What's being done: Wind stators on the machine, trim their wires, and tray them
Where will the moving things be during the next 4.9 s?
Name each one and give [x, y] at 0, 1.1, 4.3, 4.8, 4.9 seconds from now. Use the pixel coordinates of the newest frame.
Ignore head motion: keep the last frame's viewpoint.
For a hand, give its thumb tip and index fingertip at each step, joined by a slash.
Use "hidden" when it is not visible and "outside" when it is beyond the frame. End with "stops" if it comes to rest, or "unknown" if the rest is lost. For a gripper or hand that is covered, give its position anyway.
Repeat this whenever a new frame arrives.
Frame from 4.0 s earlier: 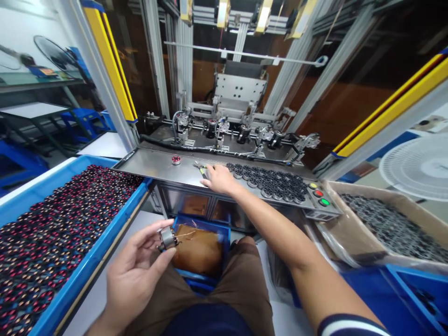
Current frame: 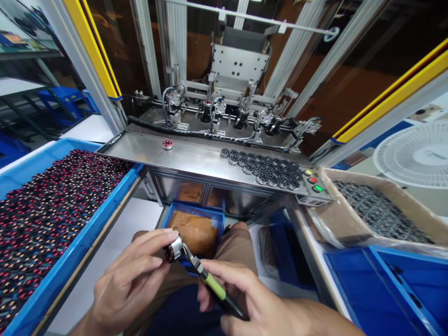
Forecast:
copper-wound stator: [174, 247] [76, 257] outside hidden hidden
green and black wire cutters: [214, 285] [204, 148] hidden [176, 151] [176, 151]
left hand: [160, 258]/[162, 264] [79, 265]/[73, 241] outside outside outside
right hand: [224, 326]/[201, 262] [202, 158]/[204, 144] unknown

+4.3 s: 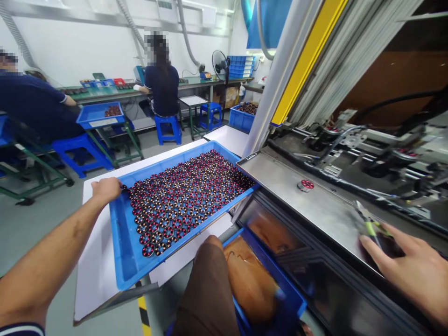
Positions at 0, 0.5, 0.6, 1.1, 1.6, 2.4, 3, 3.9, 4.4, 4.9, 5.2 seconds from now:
copper-wound stator: [123, 189] hidden hidden hidden hidden [120, 238] [128, 238] [138, 245] [137, 247] stops
left hand: [130, 187]/[129, 183] [128, 188]/[123, 185] [128, 188]/[123, 186] [123, 186]/[123, 188] [123, 185]/[122, 188] [113, 246]/[125, 244] [124, 243]/[132, 246] [135, 249]/[137, 256] [136, 252]/[135, 264] [130, 237]/[135, 241] [137, 227]/[145, 227]

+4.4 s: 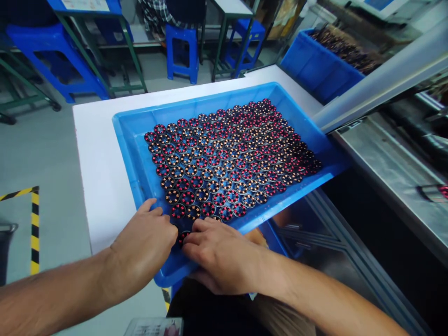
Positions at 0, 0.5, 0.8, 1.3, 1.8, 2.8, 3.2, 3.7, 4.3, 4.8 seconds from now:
left hand: [169, 232]/[167, 245] [160, 214]/[165, 217] [167, 199]/[175, 197] [164, 207]/[162, 217] [163, 214]/[162, 220] [170, 246]/[172, 256] [159, 208]/[169, 209] [147, 181]/[154, 179] [156, 189]/[152, 198] [155, 190]/[155, 197]
right hand: [192, 274]/[191, 259] [174, 293]/[185, 234] [171, 295]/[185, 236] [181, 244]/[191, 224] [209, 232]/[187, 224] [194, 231]/[175, 211] [199, 206]/[184, 189] [175, 199]/[160, 185] [227, 203]/[206, 184] [172, 185]/[163, 175]

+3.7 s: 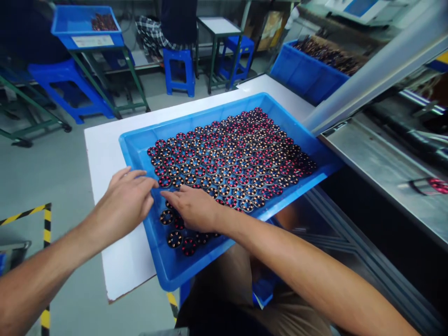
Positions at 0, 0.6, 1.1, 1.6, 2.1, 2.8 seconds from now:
left hand: [151, 193]/[157, 190] [159, 199]/[156, 208] [159, 200]/[158, 206] [154, 175]/[159, 175] [160, 190]/[167, 192] [150, 179]/[150, 186]
right hand: [177, 207]/[162, 195] [223, 209]/[201, 192] [173, 194]/[165, 186] [192, 181]/[177, 163] [234, 210]/[218, 193] [237, 204]/[225, 188]

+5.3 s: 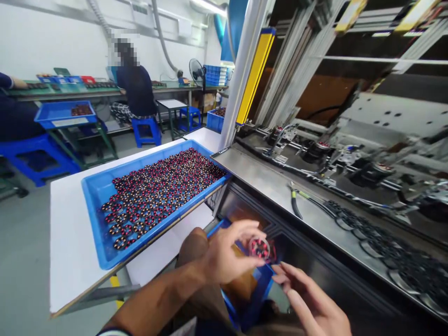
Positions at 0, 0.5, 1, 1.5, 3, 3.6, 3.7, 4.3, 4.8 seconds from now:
red-wound stator: [260, 248] [248, 298] [262, 296] [265, 285] [266, 299] [261, 304] [262, 305] [259, 295] [260, 307]
left hand: [266, 262]/[260, 220] [243, 313]/[245, 272] [262, 312]/[260, 262] [264, 298]/[263, 252] [272, 325]/[274, 286] [266, 319]/[270, 292] [265, 320]/[271, 294] [268, 310]/[266, 280] [267, 324]/[271, 295]
right hand: [285, 287]/[280, 268] [254, 297]/[259, 317] outside outside [294, 326]/outside [296, 321]/[291, 324] [289, 332]/[296, 316] outside/[291, 313] [296, 334]/[291, 334]

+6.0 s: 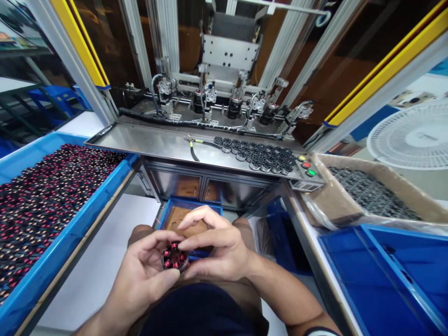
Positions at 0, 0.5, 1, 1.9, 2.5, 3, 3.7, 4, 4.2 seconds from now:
red-wound stator: [174, 257] [179, 254] [173, 255] [181, 243] [180, 246] [184, 251] [171, 256] [168, 240] [150, 248]
left hand: [180, 264]/[180, 239] [182, 265]/[185, 237] [181, 266]/[163, 241] [160, 266]/[169, 249] [174, 267]/[169, 247] [176, 262]/[186, 250] [136, 262]/[163, 233] [157, 261]/[173, 234] [136, 274]/[145, 240]
right hand: [185, 285]/[177, 253] [197, 272]/[190, 268] [194, 259]/[188, 262] [200, 240]/[199, 246] [197, 245]/[196, 248] [195, 263]/[195, 256] [193, 242]/[182, 256] unknown

